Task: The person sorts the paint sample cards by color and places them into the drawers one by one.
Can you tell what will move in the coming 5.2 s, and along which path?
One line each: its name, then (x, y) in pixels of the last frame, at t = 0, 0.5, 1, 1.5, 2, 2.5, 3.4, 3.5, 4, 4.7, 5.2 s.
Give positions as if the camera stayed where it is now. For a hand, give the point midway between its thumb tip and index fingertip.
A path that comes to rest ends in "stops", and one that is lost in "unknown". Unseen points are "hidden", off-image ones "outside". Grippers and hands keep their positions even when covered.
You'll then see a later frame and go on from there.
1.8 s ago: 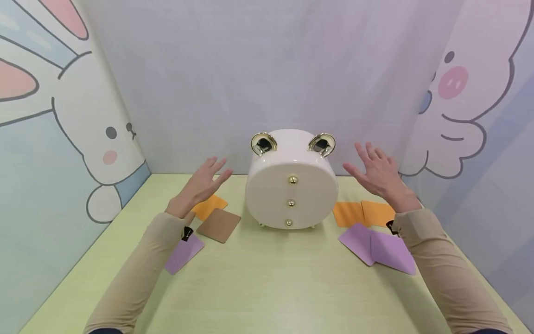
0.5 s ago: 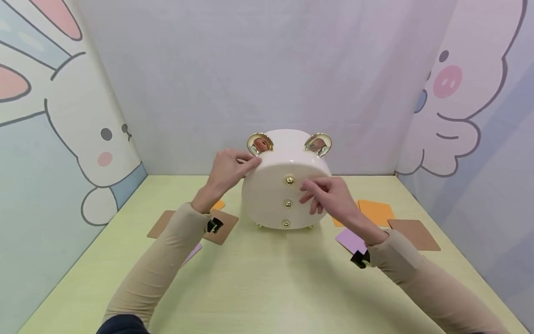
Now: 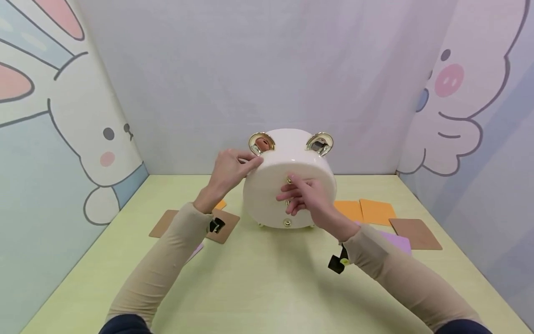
white arched top drawer with gold knob: (290, 179) (290, 181) (291, 184) (293, 188) (293, 193) (294, 200) stops
purple paint sample card: (394, 244) (394, 244) (394, 244) (394, 244) (394, 244) (394, 244) (394, 244) (394, 244) (392, 247) (386, 231) (364, 190)
right hand: (285, 185) (285, 189) (286, 194) (287, 200) (287, 207) (289, 217) (336, 207) (358, 196) (383, 246) (380, 233) (358, 194)

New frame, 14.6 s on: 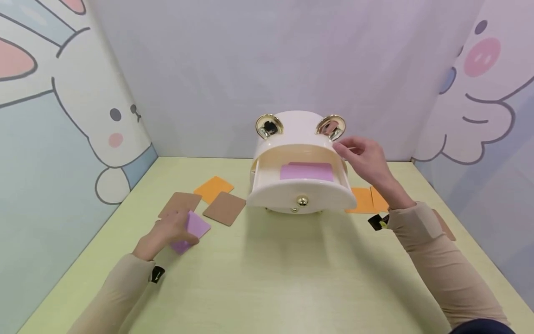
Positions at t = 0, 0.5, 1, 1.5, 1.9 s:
purple paint sample card: (189, 232) (195, 222) (212, 195) (235, 177) hidden
left hand: (189, 231) (196, 218) (211, 192) (237, 175) unknown

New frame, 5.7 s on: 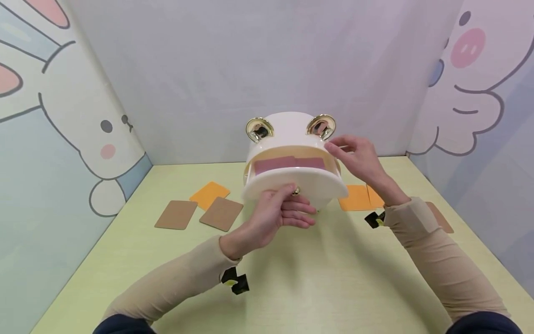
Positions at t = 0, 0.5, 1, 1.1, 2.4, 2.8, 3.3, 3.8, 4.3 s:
white arched top drawer with gold knob: (295, 182) (294, 177) (293, 172) (293, 171) (292, 166) stops
left hand: (304, 196) (303, 189) (302, 182) (301, 180) (300, 170) (298, 195) (298, 192) (299, 195) (298, 201)

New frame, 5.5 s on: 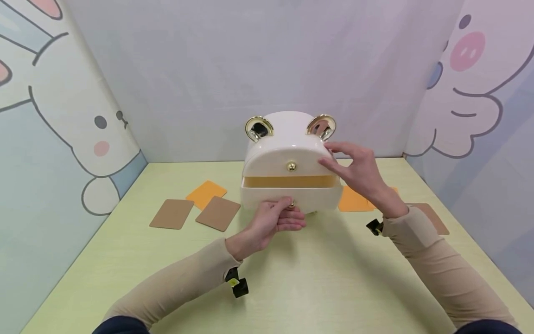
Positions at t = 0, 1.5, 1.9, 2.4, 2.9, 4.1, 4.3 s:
white rectangular middle drawer with gold knob: (292, 199) (294, 210) stops
brown paint sample card: (218, 213) (218, 213) (218, 213) (218, 213) (218, 214) (213, 194) (216, 191)
left hand: (297, 207) (303, 235) (301, 238) (228, 194) (217, 214) (210, 198) (213, 196)

